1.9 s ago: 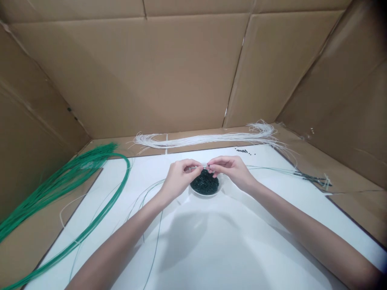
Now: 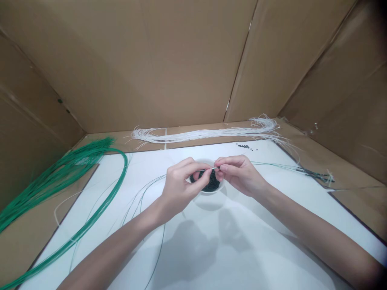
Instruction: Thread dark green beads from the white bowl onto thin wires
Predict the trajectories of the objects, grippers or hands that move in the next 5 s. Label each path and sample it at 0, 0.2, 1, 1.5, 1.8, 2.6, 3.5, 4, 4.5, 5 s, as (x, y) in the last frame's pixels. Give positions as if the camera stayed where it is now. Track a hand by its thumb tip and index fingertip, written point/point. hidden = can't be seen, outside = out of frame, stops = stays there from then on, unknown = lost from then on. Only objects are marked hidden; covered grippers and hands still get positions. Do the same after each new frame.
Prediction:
thin green wire: (164, 225) (164, 225) (163, 226) (163, 225) (163, 225) (168, 214) (172, 205) (166, 213) (166, 218) (166, 219)
dark green bead: (216, 169) (216, 170) (216, 167) (215, 168) (214, 168) (208, 167) hidden hidden hidden hidden
left hand: (208, 172)/(213, 173) (208, 173)/(213, 174) (208, 172)/(212, 173) (208, 173)/(213, 172) (208, 173)/(211, 174) (208, 172)/(208, 171) (195, 156)/(200, 163) (205, 165)/(206, 166) (206, 167)/(208, 169) (206, 167)/(208, 169)
right hand: (220, 169)/(217, 166) (220, 170)/(217, 167) (220, 171)/(223, 165) (220, 173)/(220, 168) (221, 172)/(220, 168) (215, 171)/(214, 175) (209, 180)/(205, 185) (215, 165)/(211, 161) (215, 167)/(212, 163) (216, 168)/(214, 162)

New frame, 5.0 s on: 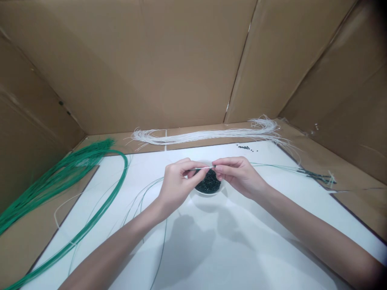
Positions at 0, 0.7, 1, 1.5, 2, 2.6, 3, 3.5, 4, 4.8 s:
thin green wire: (166, 222) (165, 225) (166, 226) (168, 224) (169, 224) (168, 224) (168, 224) (167, 222) (168, 216) (169, 211)
dark green bead: (214, 167) (212, 167) (214, 167) (215, 168) (216, 168) (216, 168) (216, 168) (207, 170) (205, 168) hidden
left hand: (207, 169)/(208, 171) (205, 170)/(209, 172) (210, 174)/(211, 169) (207, 170)/(209, 173) (208, 170)/(209, 173) (208, 170)/(209, 173) (207, 170)/(209, 173) (206, 174)/(212, 171) (204, 173)/(203, 171) (200, 163)/(200, 165)
right hand: (216, 170)/(214, 164) (215, 171)/(212, 167) (216, 172)/(216, 164) (218, 171)/(220, 162) (219, 171)/(220, 162) (219, 171)/(219, 164) (219, 171)/(219, 164) (215, 173)/(214, 175) (214, 168)/(214, 172) (207, 172)/(202, 172)

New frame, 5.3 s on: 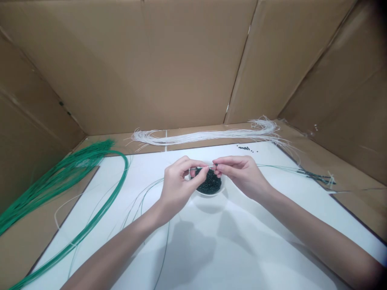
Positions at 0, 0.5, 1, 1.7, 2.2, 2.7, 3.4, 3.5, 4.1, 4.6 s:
thin green wire: (169, 223) (170, 225) (170, 225) (167, 228) (167, 228) (168, 227) (171, 220) (171, 219) (171, 215) (171, 216)
dark green bead: (216, 166) (217, 166) (217, 168) (216, 170) (216, 170) (211, 171) (203, 168) (199, 166) hidden hidden
left hand: (205, 169)/(208, 168) (207, 170)/(211, 170) (207, 171)/(210, 171) (208, 173)/(212, 172) (210, 174)/(213, 174) (210, 176)/(214, 172) (208, 173)/(208, 170) (205, 168)/(205, 170) (200, 167)/(201, 168) (204, 166)/(204, 169)
right hand: (218, 168)/(214, 163) (218, 169)/(217, 166) (218, 171)/(218, 170) (219, 172)/(217, 173) (219, 172)/(216, 172) (218, 173)/(217, 175) (218, 170)/(218, 174) (214, 171)/(212, 170) (210, 179)/(205, 184) (217, 169)/(215, 165)

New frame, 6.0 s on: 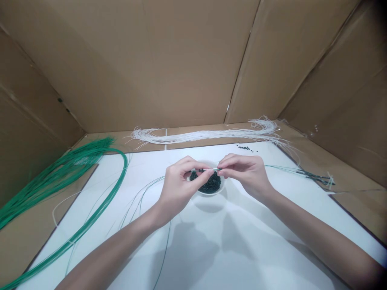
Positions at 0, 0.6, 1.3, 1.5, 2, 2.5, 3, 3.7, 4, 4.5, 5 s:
thin green wire: (171, 224) (170, 223) (170, 223) (171, 223) (169, 225) (169, 225) (169, 220) (169, 214) (169, 216) (166, 225) (163, 226)
dark green bead: (218, 169) (219, 170) (219, 169) (217, 170) (217, 170) (214, 171) (209, 168) hidden hidden hidden hidden
left hand: (211, 172)/(212, 172) (212, 172)/(212, 172) (212, 172)/(213, 173) (212, 172)/(213, 172) (213, 174)/(214, 174) (211, 173)/(213, 173) (209, 172)/(212, 169) (209, 170)/(208, 171) (199, 169)/(197, 168) (196, 176)/(200, 171) (200, 180)/(205, 180)
right hand: (218, 174)/(220, 171) (219, 173)/(221, 171) (219, 173)/(221, 170) (218, 173)/(220, 172) (218, 174)/(219, 172) (217, 175)/(214, 174) (218, 170)/(214, 173) (215, 172)/(213, 177) (215, 166)/(212, 168) (216, 163)/(214, 165) (211, 169)/(209, 172)

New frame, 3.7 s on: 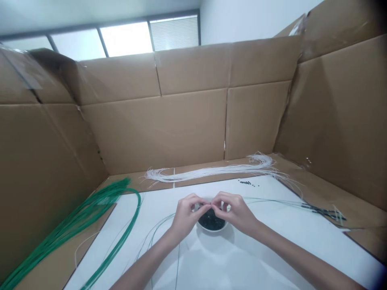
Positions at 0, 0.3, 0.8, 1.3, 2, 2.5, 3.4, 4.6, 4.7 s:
thin green wire: (179, 248) (180, 252) (177, 262) (174, 263) (170, 255) (176, 248) (176, 254) (175, 260) (175, 261)
left hand: (210, 205)/(210, 206) (202, 204)/(201, 204) (200, 210)/(204, 206) (204, 214)/(209, 215) (205, 207)/(205, 211) (204, 203)/(206, 206) (207, 204)/(211, 205) stops
right hand: (216, 206)/(214, 211) (215, 200)/(213, 203) (216, 198)/(215, 201) (213, 204)/(213, 207) (215, 222)/(212, 225) (213, 203)/(209, 203) stops

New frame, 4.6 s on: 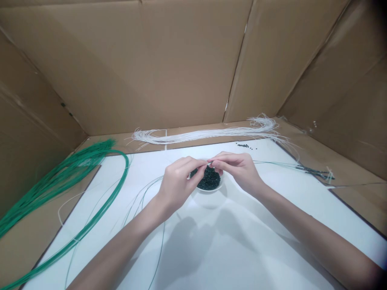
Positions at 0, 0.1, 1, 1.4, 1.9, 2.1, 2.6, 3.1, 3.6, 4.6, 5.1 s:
thin green wire: (164, 224) (164, 224) (166, 226) (168, 225) (167, 226) (166, 227) (166, 222) (166, 212) (165, 212) (178, 218) (174, 227)
left hand: (204, 167)/(209, 168) (204, 168)/(208, 168) (205, 169)/(211, 169) (207, 170)/(213, 169) (205, 170)/(211, 169) (206, 170)/(211, 169) (206, 171)/(210, 170) (194, 166)/(196, 162) (195, 171)/(195, 167) (203, 164)/(206, 175) (207, 169)/(210, 174)
right hand: (213, 164)/(209, 164) (213, 164)/(209, 165) (213, 169)/(211, 164) (214, 167)/(213, 164) (213, 168)/(212, 164) (213, 169)/(213, 167) (214, 168)/(212, 172) (208, 177)/(204, 169) (205, 176)/(202, 181) (218, 167)/(214, 165) (218, 171)/(217, 167)

